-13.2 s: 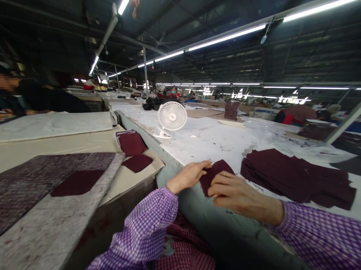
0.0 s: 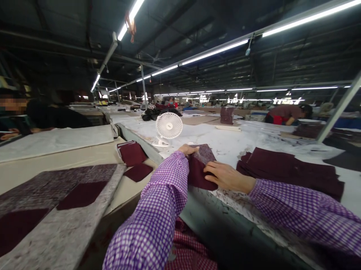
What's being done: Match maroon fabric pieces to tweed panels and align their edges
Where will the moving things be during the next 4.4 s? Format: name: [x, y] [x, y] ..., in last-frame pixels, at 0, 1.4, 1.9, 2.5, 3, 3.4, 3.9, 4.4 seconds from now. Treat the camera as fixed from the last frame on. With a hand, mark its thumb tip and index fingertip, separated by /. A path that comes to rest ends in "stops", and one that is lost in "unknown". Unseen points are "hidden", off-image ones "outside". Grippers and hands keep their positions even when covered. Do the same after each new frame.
stack of tweed and maroon panels: [201, 166] [206, 160] stops
maroon fabric piece: hidden [202, 176] [207, 176] [211, 172] [216, 169] [251, 142] hidden hidden
maroon fabric piece: hidden hidden hidden hidden hidden [213, 179] [215, 200] [224, 201]
left hand: [194, 138]/[193, 148] [188, 176]/[189, 176] [196, 182]/[200, 173] [196, 190]/[200, 191] [204, 174]/[206, 175] [211, 174]/[210, 170] [205, 183]/[204, 168] [223, 175]/[224, 173]
right hand: [206, 177]/[205, 175] [206, 178]/[208, 183] [208, 176]/[208, 180] [215, 165]/[213, 168] [215, 160]/[216, 165] [252, 133]/[253, 136] [222, 171]/[214, 154] [228, 181]/[217, 165]

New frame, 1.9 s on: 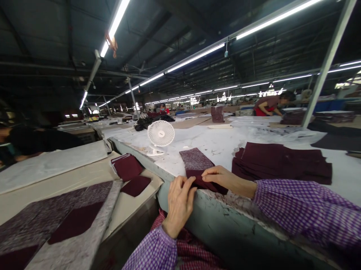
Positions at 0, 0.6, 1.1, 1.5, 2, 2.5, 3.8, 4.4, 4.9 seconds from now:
maroon fabric piece: [203, 180] [207, 175] [211, 171] [239, 139] hidden hidden hidden hidden hidden
maroon fabric piece: hidden hidden hidden [209, 182] [214, 204] [224, 203] [227, 197] [226, 197] [224, 196]
left hand: [193, 187]/[196, 178] [194, 197]/[198, 196] [200, 178]/[202, 178] [207, 177]/[206, 173] [202, 188]/[199, 172] [219, 176]/[220, 174] [223, 175]/[227, 179] [212, 176]/[216, 179] [207, 178]/[210, 180]
right hand: [204, 179]/[205, 184] [210, 167]/[209, 170] [208, 162]/[211, 167] [239, 131]/[240, 133] [216, 173]/[207, 157] [225, 181]/[212, 166] [233, 173]/[230, 175] unknown

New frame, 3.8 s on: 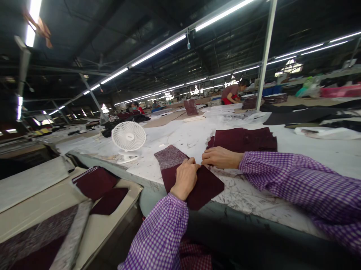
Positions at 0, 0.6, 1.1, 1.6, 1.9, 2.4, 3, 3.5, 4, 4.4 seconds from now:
maroon fabric piece: [204, 187] [202, 187] [201, 187] [200, 188] [200, 187] [200, 184] [229, 144] hidden hidden hidden
maroon fabric piece: hidden hidden hidden hidden hidden hidden [182, 175] [185, 175] [130, 173] [183, 168]
left hand: [197, 167]/[202, 169] [188, 171]/[191, 172] [182, 174]/[186, 175] [174, 175]/[177, 176] [174, 176]/[178, 177] [181, 190]/[177, 175] [178, 181]/[180, 183] [181, 174]/[179, 173] [125, 174]/[124, 172] [172, 170]/[175, 170]

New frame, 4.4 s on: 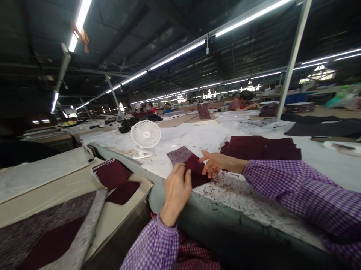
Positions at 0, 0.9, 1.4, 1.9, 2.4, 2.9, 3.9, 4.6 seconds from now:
maroon fabric piece: [197, 170] [211, 185] [211, 186] [212, 187] [213, 185] [208, 185] [206, 182] [242, 151]
left hand: [186, 170]/[188, 171] [206, 168]/[209, 166] [208, 169]/[211, 171] [208, 169]/[211, 171] [207, 168]/[210, 169] [190, 172]/[193, 173] [190, 183]/[186, 174] [192, 186]/[192, 180]
right hand: [201, 156]/[198, 164] [217, 163]/[215, 166] [217, 165]/[214, 167] [215, 165]/[209, 166] [214, 167]/[210, 169] [216, 171]/[207, 172] [204, 173]/[194, 163] [242, 140]/[237, 136]

